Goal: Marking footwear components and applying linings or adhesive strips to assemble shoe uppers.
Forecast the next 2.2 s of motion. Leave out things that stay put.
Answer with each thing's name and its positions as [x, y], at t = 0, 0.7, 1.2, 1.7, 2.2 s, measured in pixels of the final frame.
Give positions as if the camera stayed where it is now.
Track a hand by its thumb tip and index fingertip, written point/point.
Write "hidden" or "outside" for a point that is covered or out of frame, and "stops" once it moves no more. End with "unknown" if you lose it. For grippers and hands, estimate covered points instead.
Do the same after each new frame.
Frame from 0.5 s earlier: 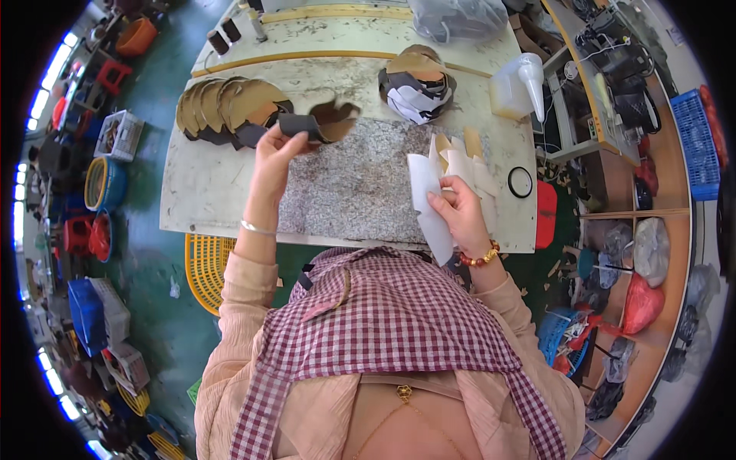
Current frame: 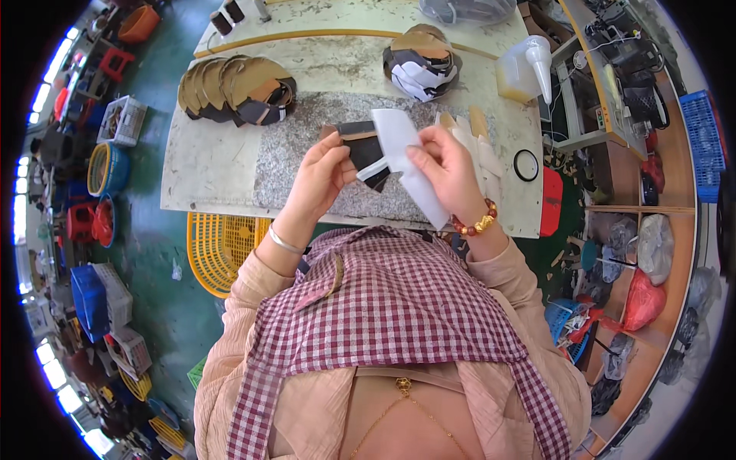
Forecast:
black and brown shoe upper piece: [361, 149] [371, 167] [367, 163] [383, 165] [371, 164]
white adhesive lining strip: [408, 164] [386, 179] [376, 172] [386, 165] [383, 160]
left hand: [342, 150]/[352, 135] [361, 144]/[368, 137] [357, 146]/[368, 157] [367, 144]/[382, 148] [381, 192]/[380, 182]
right hand: [410, 155]/[415, 147] [391, 167]/[395, 162] [401, 170]/[416, 176] [392, 170]/[401, 184] [394, 138]/[383, 140]

